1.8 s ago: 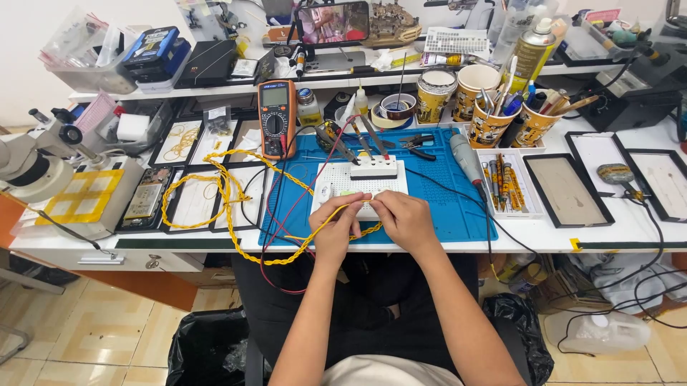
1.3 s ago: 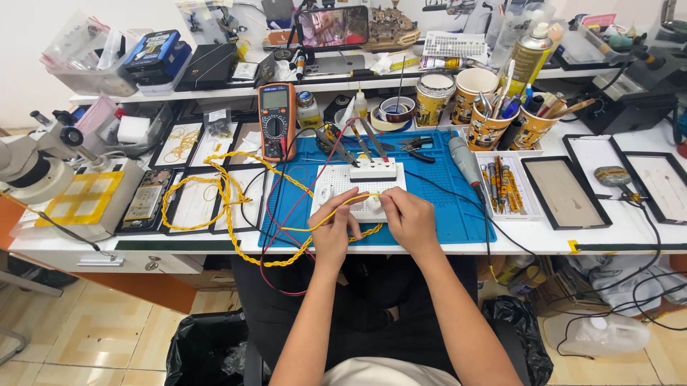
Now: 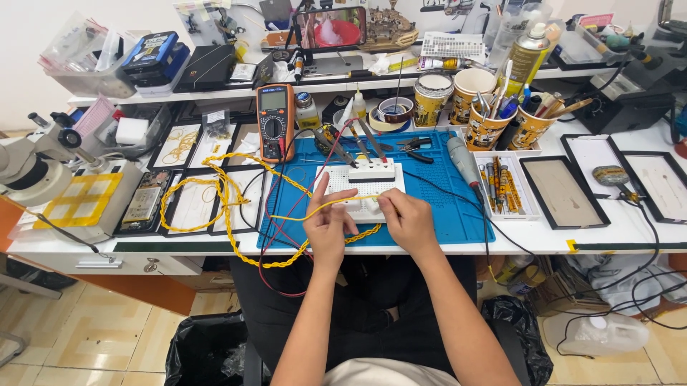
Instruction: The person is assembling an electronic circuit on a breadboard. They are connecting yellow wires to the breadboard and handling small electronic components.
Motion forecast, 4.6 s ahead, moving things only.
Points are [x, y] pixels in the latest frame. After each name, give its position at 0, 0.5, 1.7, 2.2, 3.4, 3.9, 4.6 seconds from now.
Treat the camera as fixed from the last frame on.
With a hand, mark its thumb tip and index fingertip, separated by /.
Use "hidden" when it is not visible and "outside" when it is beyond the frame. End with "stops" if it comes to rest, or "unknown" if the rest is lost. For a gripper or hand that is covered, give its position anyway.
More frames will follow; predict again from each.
single yellow wire with coiled end: [326, 205] [326, 211] [328, 215] [325, 209] [335, 221] [332, 217] [334, 222]
left hand: [337, 200]/[326, 175] [351, 199]/[358, 199] [352, 200]/[354, 204] [355, 202]/[355, 208] [362, 205]/[353, 208] [358, 204]/[358, 204] [358, 206]/[352, 210]
right hand: [379, 195]/[380, 209] [366, 205]/[366, 209] stops

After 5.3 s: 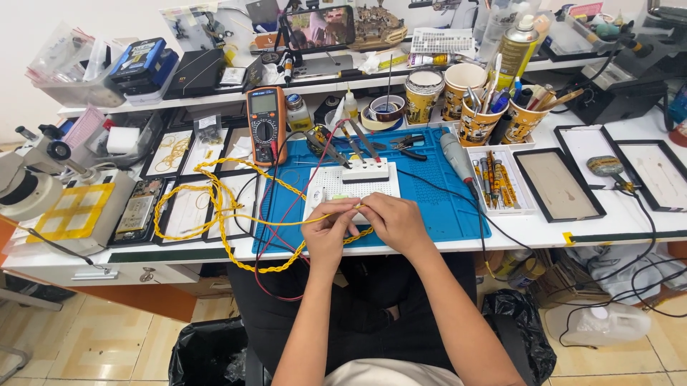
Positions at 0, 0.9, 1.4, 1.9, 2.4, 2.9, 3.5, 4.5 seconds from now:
single yellow wire with coiled end: [325, 216] [322, 218] [328, 222] [341, 233] [316, 220] [316, 221] [295, 155] [297, 151]
left hand: [357, 206]/[352, 209] [349, 203]/[339, 208] [353, 205]/[343, 207] [361, 209]/[361, 206] [339, 206]/[336, 217] [339, 205]/[345, 203] [340, 142]/[348, 131] [321, 144]/[325, 147]
right hand: [359, 204]/[361, 211] [356, 207]/[356, 205] [361, 202]/[359, 203] [363, 203]/[364, 210] [355, 208]/[355, 208] [360, 204]/[361, 210] [372, 139]/[375, 161] [356, 151]/[356, 167]

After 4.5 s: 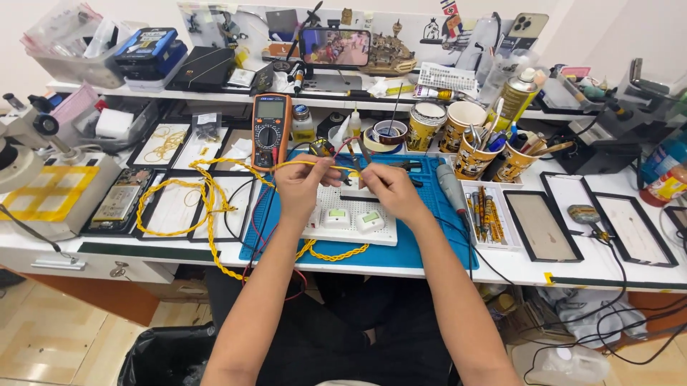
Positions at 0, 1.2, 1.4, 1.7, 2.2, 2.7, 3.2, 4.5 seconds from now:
single yellow wire with coiled end: [304, 163] [324, 224] [335, 224] [330, 218] [334, 223] [352, 233] [348, 239] [336, 232]
left hand: [329, 159]/[333, 162] [360, 207]/[360, 217] [370, 203]/[367, 204] [359, 203]/[369, 198] [367, 206]/[368, 201] [377, 212]/[377, 204] [372, 211]/[380, 204] [376, 218]/[371, 214]
right hand: [362, 171]/[359, 186] [361, 193]/[358, 195] [365, 188]/[363, 191] [367, 193]/[366, 200] [369, 191]/[368, 199] [367, 197]/[366, 202] [366, 208]/[366, 216] [368, 208]/[369, 212]

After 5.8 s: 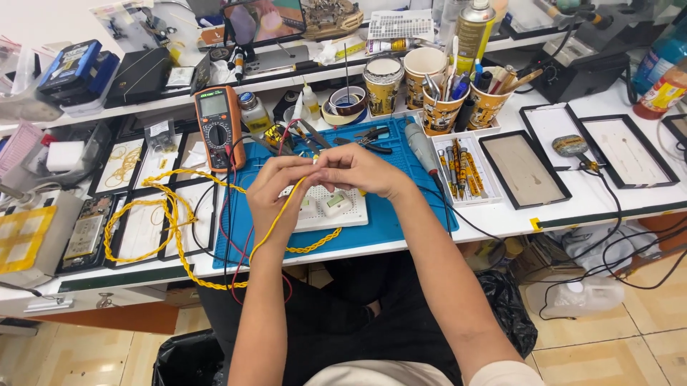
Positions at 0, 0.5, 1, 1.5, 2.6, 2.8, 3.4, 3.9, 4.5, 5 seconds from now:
single yellow wire with coiled end: [288, 200] [270, 179] [268, 157] [267, 173] [238, 150] [243, 158] [232, 150] [262, 162] [262, 153] [255, 163]
left hand: [318, 173]/[317, 165] [309, 138]/[302, 139] [305, 122]/[295, 136] [312, 154]/[308, 148] [284, 147]/[279, 155] [284, 157]/[270, 156] [251, 145]/[267, 152] [311, 163]/[308, 158] [308, 155]/[300, 156] [304, 156]/[299, 152]
right hand: [312, 175]/[311, 183] [321, 144]/[318, 143] [315, 139]/[322, 135] [319, 147]/[326, 160] [311, 164]/[310, 175] [316, 162]/[317, 175] [311, 169]/[315, 183] [316, 159]/[314, 176] [313, 165]/[306, 172] [309, 167]/[313, 185]

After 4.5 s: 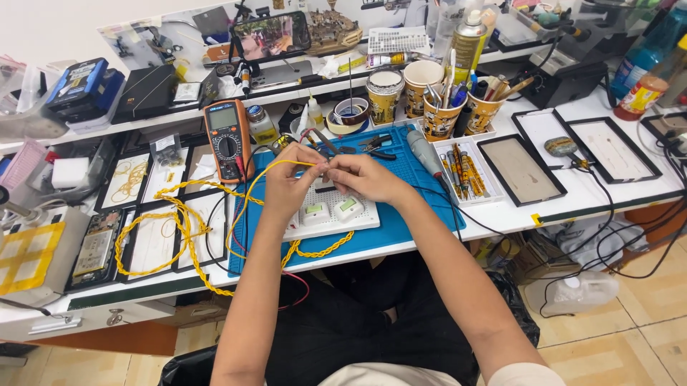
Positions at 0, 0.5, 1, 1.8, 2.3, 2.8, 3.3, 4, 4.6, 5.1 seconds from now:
single yellow wire with coiled end: [282, 162] [278, 171] [285, 178] [279, 172] [281, 159] [267, 163] [264, 160] [270, 155] [263, 163] [275, 181]
left hand: [327, 162]/[320, 163] [324, 163]/[320, 159] [324, 162]/[317, 159] [323, 164]/[311, 164] [332, 166]/[328, 153] [321, 162]/[323, 161] [320, 158]/[318, 161] [318, 160]/[321, 156] [317, 161]/[308, 166] [317, 166]/[307, 167]
right hand: [330, 172]/[323, 179] [329, 173]/[332, 190] [333, 160]/[329, 169] [329, 168]/[323, 176] [338, 156]/[333, 179] [327, 172]/[334, 194] [327, 179]/[328, 191] [331, 169]/[333, 190] [330, 172]/[329, 181] [332, 171]/[330, 176]

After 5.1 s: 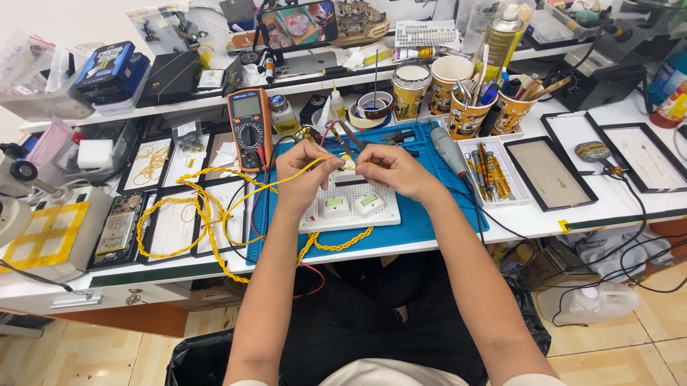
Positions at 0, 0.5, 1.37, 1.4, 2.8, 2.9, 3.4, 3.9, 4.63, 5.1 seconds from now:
single yellow wire with coiled end: [298, 173] [312, 161] [312, 169] [312, 169] [306, 160] [305, 157] [315, 140] [312, 147] [306, 142] [294, 147]
left hand: [342, 159]/[331, 160] [359, 174]/[355, 164] [358, 173]/[350, 169] [358, 172]/[351, 169] [342, 150]/[344, 152] [334, 146]/[340, 150] [323, 140]/[341, 151] [341, 153]/[349, 133] [327, 142]/[333, 140] [310, 137]/[318, 137]
right hand: [357, 166]/[354, 170] [368, 149]/[363, 168] [359, 170]/[358, 188] [358, 170]/[357, 189] [357, 157]/[357, 163] [354, 160]/[355, 166] [366, 153]/[365, 161] [360, 159]/[360, 165] [350, 174]/[352, 177] [355, 164]/[356, 167]

